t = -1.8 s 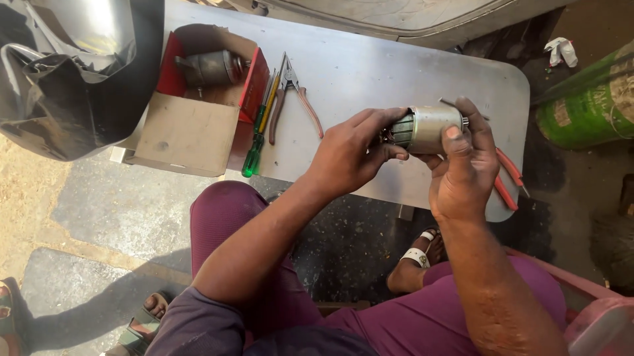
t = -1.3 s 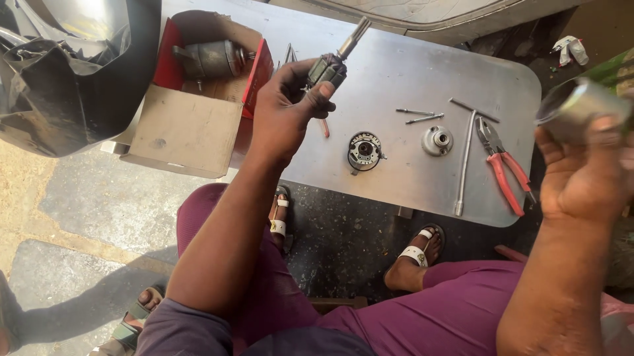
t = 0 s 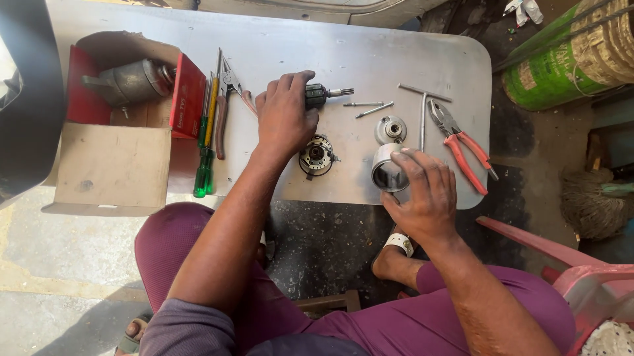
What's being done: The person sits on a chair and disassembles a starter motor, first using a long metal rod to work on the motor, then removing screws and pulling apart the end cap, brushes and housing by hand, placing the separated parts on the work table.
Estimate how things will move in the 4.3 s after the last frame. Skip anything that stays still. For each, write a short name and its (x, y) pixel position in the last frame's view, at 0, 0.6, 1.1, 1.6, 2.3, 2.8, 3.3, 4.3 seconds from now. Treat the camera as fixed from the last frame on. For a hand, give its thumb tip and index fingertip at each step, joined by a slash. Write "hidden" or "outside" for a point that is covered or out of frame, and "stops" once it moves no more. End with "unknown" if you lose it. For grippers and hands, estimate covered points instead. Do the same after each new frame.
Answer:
round grey motor end cap: (316, 157) (316, 157) (308, 156) (303, 167) (308, 169) (309, 168) (311, 171) (314, 178)
notched brush holder plate: (316, 154) (316, 154) (308, 151) (303, 166) (309, 166) (312, 163) (318, 168) (327, 176)
left hand: (310, 114)/(310, 75) (282, 132)/(277, 130) (295, 153)/(299, 130) (289, 124)/(316, 142) (291, 129)/(327, 140) (301, 141)/(321, 137) (307, 148)/(323, 141) (300, 156)/(330, 147)
right hand: (386, 190)/(396, 155) (374, 172)/(393, 144) (327, 173)/(322, 154) (325, 189)/(319, 169) (340, 179)/(344, 148) (344, 170)/(350, 141) (364, 160)/(367, 136) (369, 174)/(365, 151)

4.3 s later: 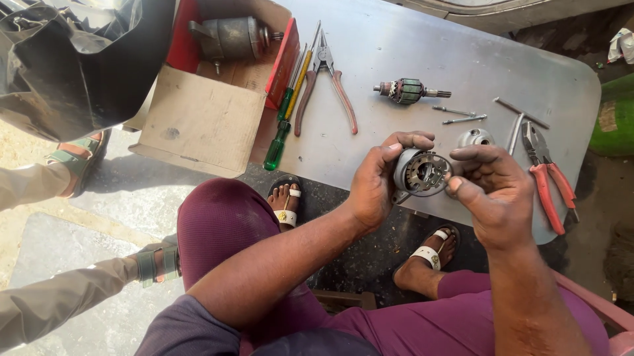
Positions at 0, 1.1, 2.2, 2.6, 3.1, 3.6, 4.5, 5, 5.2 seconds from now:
round grey motor end cap: (414, 172) (407, 164) (413, 166) (419, 167) (420, 154) (409, 169) (409, 216) (426, 175) (431, 179)
notched brush holder plate: (426, 173) (418, 164) (515, 168) (442, 183) (470, 190) (497, 195) (545, 203) (500, 206) (502, 203)
thin black O-ring: (432, 174) (438, 143) stops
left hand: (392, 146)/(425, 144) (393, 138)/(421, 135) (391, 121)/(433, 143) (401, 122)/(438, 145) (395, 110)/(446, 117) (390, 147)/(428, 134) (422, 247)/(426, 201) (411, 162)/(450, 138) (413, 164)/(456, 140)
right hand: (456, 181)/(458, 157) (464, 161)/(469, 145) (542, 165)/(546, 151) (423, 181)/(431, 162) (444, 166)/(453, 156) (472, 166)/(479, 150) (544, 205)/(549, 172) (503, 205)/(516, 184) (508, 200)/(520, 185)

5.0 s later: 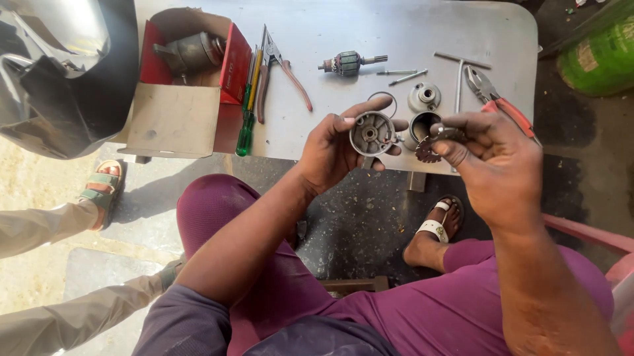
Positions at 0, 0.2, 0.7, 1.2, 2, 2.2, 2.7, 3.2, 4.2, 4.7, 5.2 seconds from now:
round grey motor end cap: (372, 133) (376, 136) (386, 133) (376, 128) (382, 142) (381, 140) (378, 138) (383, 137) (372, 133) stops
notched brush holder plate: (440, 144) (439, 140) (405, 163) (421, 175) (387, 139) (386, 139) (384, 134) (387, 133) (373, 131) stops
left hand: (351, 123)/(390, 98) (354, 124)/(394, 98) (368, 133)/(402, 101) (362, 128)/(387, 92) (363, 130)/(397, 106) (360, 129)/(394, 104) (359, 129)/(390, 104) (362, 139)/(385, 110) (372, 149)/(373, 102) (373, 151)/(367, 101) (376, 148)/(373, 101)
right hand: (443, 143)/(448, 121) (442, 137)/(450, 120) (383, 153)/(387, 140) (400, 165)/(404, 153) (391, 160)/(390, 162) (389, 162)/(381, 160) (383, 163)/(379, 157) (377, 157)/(386, 149) (396, 156)/(398, 126) (395, 150)/(395, 135) (398, 153)/(401, 141)

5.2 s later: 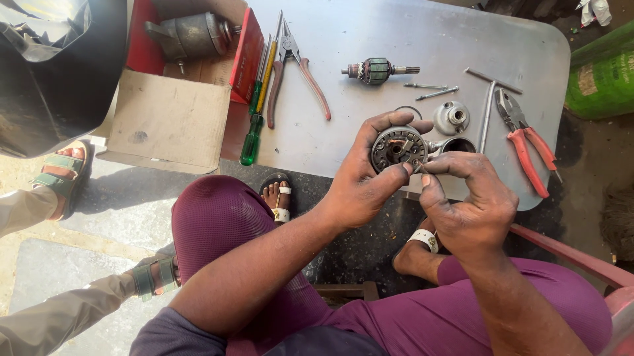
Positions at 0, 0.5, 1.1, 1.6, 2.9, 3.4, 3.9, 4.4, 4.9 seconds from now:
round grey motor end cap: (398, 152) (393, 150) (408, 160) (411, 157) (410, 161) (409, 160) (416, 167) (414, 163) (408, 162)
notched brush holder plate: (400, 151) (395, 149) (411, 160) (413, 157) (412, 161) (412, 161) (421, 167) (418, 164) (408, 162)
left hand: (404, 169)/(406, 116) (399, 170)/(399, 116) (411, 189)/(413, 122) (420, 183)/(411, 118) (413, 196)/(421, 122) (411, 196)/(420, 120) (412, 199)/(426, 131) (419, 194)/(422, 131) (403, 170)/(413, 128)
right hand: (428, 176)/(434, 164) (423, 171)/(428, 159) (421, 165)/(430, 142) (446, 154)/(445, 134) (412, 190)/(411, 192) (420, 180)/(441, 153) (428, 165)/(446, 163) (429, 163)/(448, 165) (447, 168)/(451, 160)

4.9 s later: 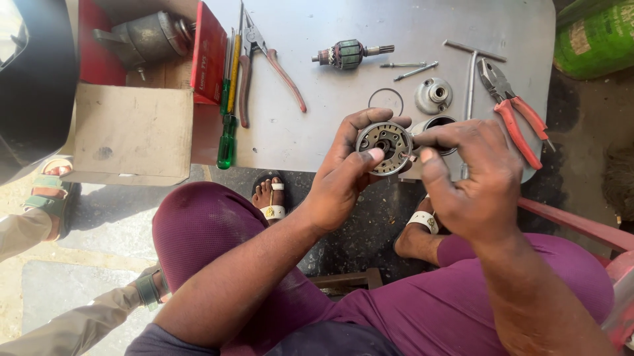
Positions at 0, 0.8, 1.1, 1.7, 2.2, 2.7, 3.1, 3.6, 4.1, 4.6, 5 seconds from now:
round grey motor end cap: (383, 148) (382, 143) (382, 143) (384, 147) (395, 149) (389, 145) (387, 139) (394, 144) (371, 142) (358, 142) (354, 137)
notched brush holder plate: (384, 148) (385, 141) (386, 142) (387, 146) (402, 150) (486, 134) (417, 170) (437, 165) (468, 135) (465, 136) (460, 138)
left hand: (378, 158)/(386, 111) (385, 159)/(383, 105) (373, 159)/(383, 102) (368, 177)/(384, 103) (381, 185)/(393, 105) (374, 183)/(386, 100) (378, 181)/(381, 99) (388, 183)/(393, 101) (378, 162)/(375, 104) (362, 153)/(362, 106) (356, 152)/(354, 101)
right hand: (422, 150)/(426, 142) (413, 161)/(417, 152) (413, 156)/(416, 147) (409, 156)/(413, 146) (399, 182)/(405, 156) (525, 148)/(496, 139) (452, 179)/(425, 160) (465, 178)/(444, 160) (508, 139)/(472, 137) (479, 161)/(468, 130) (475, 162)/(460, 126)

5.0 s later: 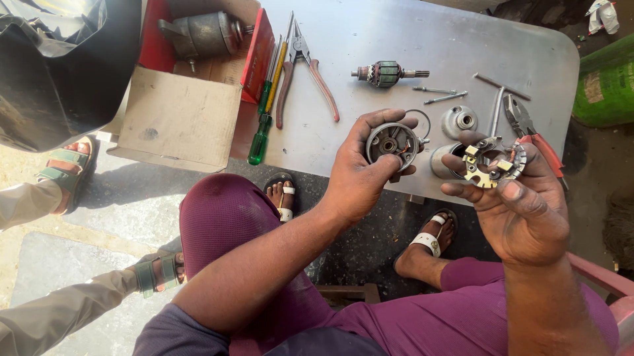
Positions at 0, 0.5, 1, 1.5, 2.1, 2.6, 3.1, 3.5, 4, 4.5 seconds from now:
round grey motor end cap: (392, 147) (340, 104) (337, 108) (363, 109) (361, 119) (368, 132) (373, 136) (370, 121) (363, 120) (401, 135)
notched brush holder plate: (493, 162) (394, 173) (389, 139) (389, 139) (389, 139) (389, 139) (389, 139) (389, 139) (389, 139) hidden
red-handled combination pliers: (527, 132) (527, 132) (527, 132) (534, 133) (449, 168) (455, 172) (453, 182) (467, 164) (588, 122) (561, 152)
left hand: (393, 161)/(397, 114) (350, 115)/(343, 64) (344, 122)/(338, 71) (357, 122)/(374, 68) (374, 123)/(383, 85) (372, 136)/(394, 110) (384, 139)/(397, 122) (382, 125)/(388, 95) (373, 121)/(379, 87) (413, 137)/(416, 108)
right hand: (510, 184)/(499, 149) (385, 177)/(403, 148) (471, 120)/(493, 101) (531, 169)/(570, 135) (459, 192)/(448, 170) (464, 200)/(459, 178) (458, 206)/(452, 186) (459, 180)/(473, 170) (548, 158)/(572, 122) (460, 154)/(450, 145)

